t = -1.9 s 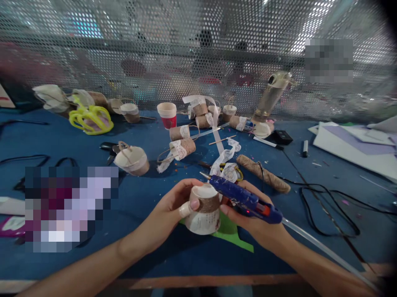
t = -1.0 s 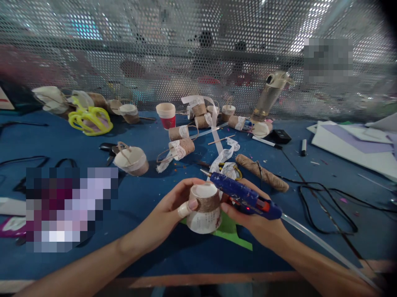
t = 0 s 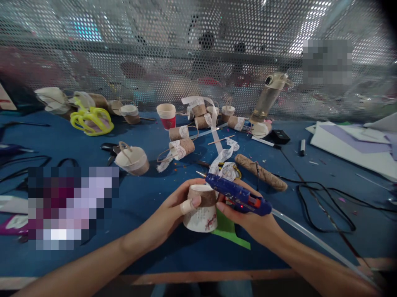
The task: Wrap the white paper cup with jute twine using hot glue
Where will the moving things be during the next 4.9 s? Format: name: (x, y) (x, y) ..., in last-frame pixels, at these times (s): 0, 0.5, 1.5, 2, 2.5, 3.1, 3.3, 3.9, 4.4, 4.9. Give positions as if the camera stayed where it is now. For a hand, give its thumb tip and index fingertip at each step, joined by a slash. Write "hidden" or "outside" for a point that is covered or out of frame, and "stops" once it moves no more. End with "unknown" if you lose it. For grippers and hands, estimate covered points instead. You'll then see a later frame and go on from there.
white paper cup wrapped with jute twine: (201, 210) (195, 213) (149, 255) (189, 194) (187, 203) (189, 204) (188, 204) (187, 203) stops
blue hot glue gun: (239, 196) (245, 191) (226, 152) (258, 181) (247, 208) (248, 214) (249, 214) (249, 214) (251, 212) (251, 216)
left hand: (198, 197)/(205, 184) (190, 195)/(204, 180) (142, 212)/(199, 185) (177, 175)/(191, 167) (185, 183)/(194, 181) (187, 189)/(192, 178) (187, 188)/(191, 177) (187, 188)/(187, 172) stops
right hand: (219, 204)/(224, 203) (220, 201)/(226, 194) (213, 157)/(214, 154) (236, 184)/(244, 191) (236, 212)/(247, 213) (236, 215)/(248, 215) (237, 214)/(249, 214) stops

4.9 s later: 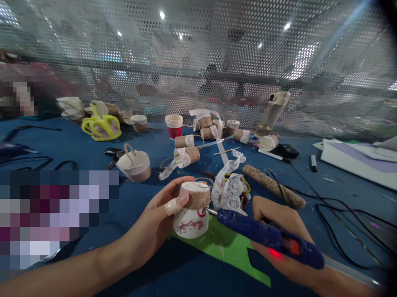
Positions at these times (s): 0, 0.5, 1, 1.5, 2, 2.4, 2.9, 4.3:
white paper cup wrapped with jute twine: (192, 211) (193, 212) (192, 212) (193, 211) (191, 212) (195, 211) (191, 211) (206, 227)
blue hot glue gun: (268, 236) (269, 237) (269, 234) (269, 234) (269, 235) (269, 243) (271, 225) (267, 213)
left hand: (191, 194)/(193, 181) (191, 192)/(197, 183) (190, 190)/(198, 184) (190, 190)/(199, 184) (188, 187)/(195, 180) (192, 195)/(195, 179) (187, 187)/(193, 180) (201, 203)/(203, 194)
right hand: (251, 232)/(270, 236) (251, 233)/(270, 235) (252, 232)/(271, 235) (252, 231)/(270, 236) (252, 232)/(270, 236) (252, 232)/(268, 238) (255, 225)/(274, 233) (235, 220)/(244, 220)

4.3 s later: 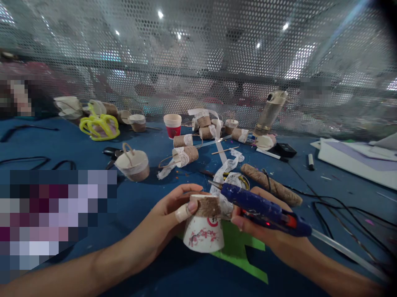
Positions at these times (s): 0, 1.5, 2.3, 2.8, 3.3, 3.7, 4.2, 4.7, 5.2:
white paper cup wrapped with jute twine: (204, 224) (211, 231) (197, 223) (204, 269) (181, 261) (197, 221) (191, 214) (191, 212) (191, 210)
blue hot glue gun: (264, 210) (257, 205) (259, 208) (259, 191) (255, 193) (284, 229) (272, 233) (271, 237) (270, 240)
left hand: (199, 201)/(202, 192) (203, 211)/(208, 202) (195, 208)/(204, 191) (204, 243)/(229, 246) (166, 231)/(210, 185) (185, 198)/(192, 167) (183, 194)/(189, 167) (186, 198)/(188, 168) (185, 198)/(184, 166)
right hand: (232, 218)/(242, 218) (231, 217)/(233, 210) (230, 216)/(237, 213) (235, 205)/(241, 207) (232, 203)/(235, 202) (251, 225)/(263, 232) (247, 230)/(267, 234) (253, 233)/(267, 234) (252, 234)/(265, 235)

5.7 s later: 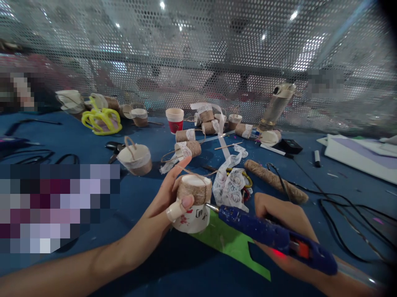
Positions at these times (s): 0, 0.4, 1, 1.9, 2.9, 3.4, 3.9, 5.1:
white paper cup wrapped with jute twine: (193, 205) (192, 203) (193, 206) (191, 205) (199, 225) (207, 248) (204, 222) (211, 228)
blue hot glue gun: (274, 237) (273, 233) (275, 237) (273, 234) (285, 215) (280, 229) (285, 220) (273, 212)
left hand: (186, 192)/(185, 161) (185, 190)/(187, 162) (184, 187)/(189, 164) (181, 184)/(194, 166) (195, 195)/(212, 185) (212, 218)/(223, 211) (201, 201)/(209, 198) (202, 209)/(209, 201)
right hand: (255, 231)/(271, 232) (255, 227)/(270, 229) (256, 230)/(272, 232) (255, 228)/(271, 229) (249, 210)/(261, 216) (244, 228)/(252, 225) (241, 222)/(250, 219) (237, 219)/(244, 218)

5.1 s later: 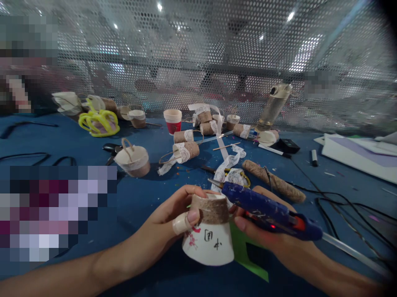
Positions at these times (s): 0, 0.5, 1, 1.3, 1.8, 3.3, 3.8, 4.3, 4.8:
white paper cup wrapped with jute twine: (208, 229) (212, 232) (208, 234) (207, 234) (211, 230) (215, 220) (215, 220) (216, 218) (217, 217)
blue hot glue gun: (270, 212) (269, 211) (267, 221) (267, 221) (268, 218) (266, 239) (271, 241) (275, 235) (274, 231)
left hand: (199, 211)/(207, 202) (202, 217)/(209, 207) (199, 209)/(216, 193) (197, 205)/(218, 194) (197, 206)/(218, 189) (199, 207)/(204, 218) (197, 201)/(197, 219) (197, 196)/(198, 207) (196, 200)/(195, 211)
right hand: (235, 220)/(241, 219) (236, 218)/(241, 216) (235, 222)/(243, 221) (235, 224)/(243, 222) (237, 220)/(243, 219) (227, 246)/(249, 227) (229, 248)/(250, 227) (230, 244)/(248, 223) (230, 243)/(245, 221)

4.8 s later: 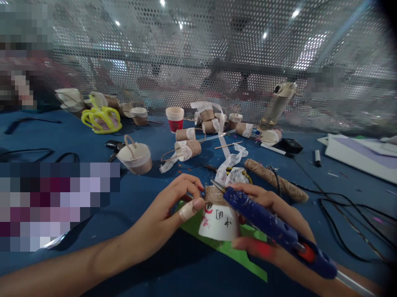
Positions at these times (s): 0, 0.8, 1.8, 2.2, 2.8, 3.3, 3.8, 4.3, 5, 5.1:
blue hot glue gun: (277, 230) (274, 230) (275, 218) (274, 219) (272, 218) (272, 220) (270, 219) (269, 220) (272, 222) (272, 223)
left hand: (199, 197)/(197, 208) (195, 193)/(194, 207) (204, 195)/(202, 205) (203, 192)/(195, 208) (204, 194)/(200, 204) (209, 203)/(196, 206) (207, 199)/(201, 205) (205, 201)/(204, 193) (202, 194)/(199, 196) (203, 195)/(201, 199)
right hand: (233, 241)/(248, 220) (230, 241)/(246, 220) (235, 232)/(250, 212) (236, 235)/(249, 213) stops

